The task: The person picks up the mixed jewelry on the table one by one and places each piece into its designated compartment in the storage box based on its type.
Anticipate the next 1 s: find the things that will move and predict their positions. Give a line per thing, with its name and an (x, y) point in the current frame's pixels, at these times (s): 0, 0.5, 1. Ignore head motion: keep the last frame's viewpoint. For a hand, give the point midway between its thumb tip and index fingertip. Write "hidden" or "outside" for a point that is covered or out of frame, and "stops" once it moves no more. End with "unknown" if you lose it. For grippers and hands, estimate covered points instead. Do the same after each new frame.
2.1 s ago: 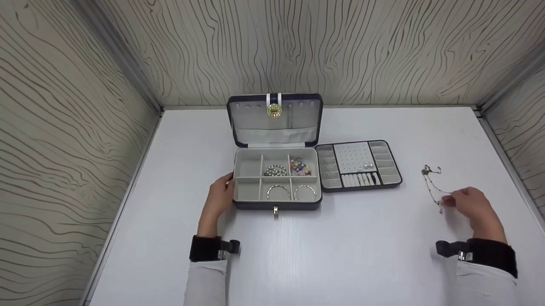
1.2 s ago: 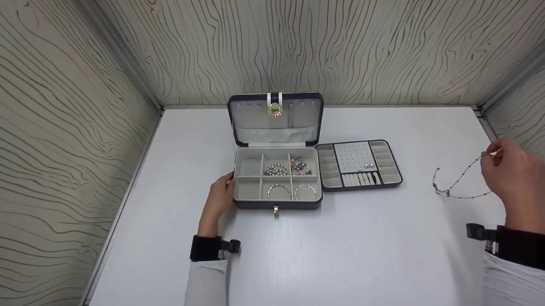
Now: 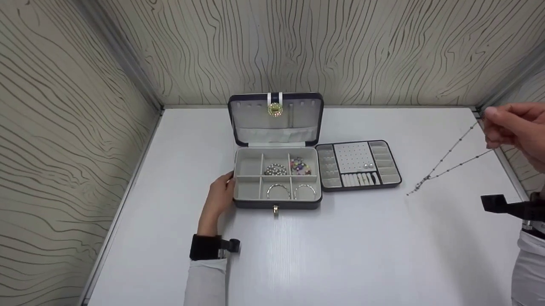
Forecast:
silver chain necklace with pendant: (448, 160) (424, 124) hidden
right hand: (487, 129) (460, 87) unknown

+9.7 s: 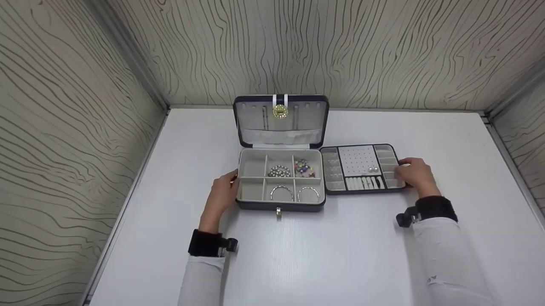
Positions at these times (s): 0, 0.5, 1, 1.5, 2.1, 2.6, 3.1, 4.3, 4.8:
divided jewelry tray: (363, 168) (366, 173) (369, 180) (370, 180) (383, 173) (363, 171) (323, 172) (282, 172) (282, 174)
right hand: (404, 173) (409, 179) (414, 193) (415, 194) (431, 189) (413, 185) (372, 182) (327, 180) (326, 182)

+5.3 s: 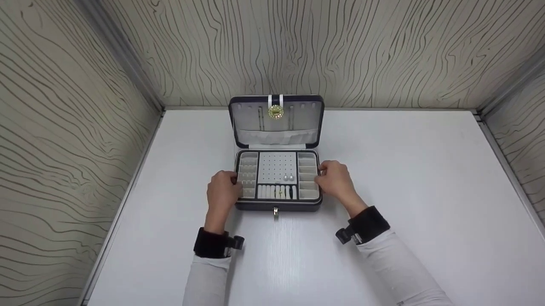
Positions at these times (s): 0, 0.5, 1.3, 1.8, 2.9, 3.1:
right hand: (325, 182) (324, 181) (323, 177) (323, 176) (321, 117) unknown

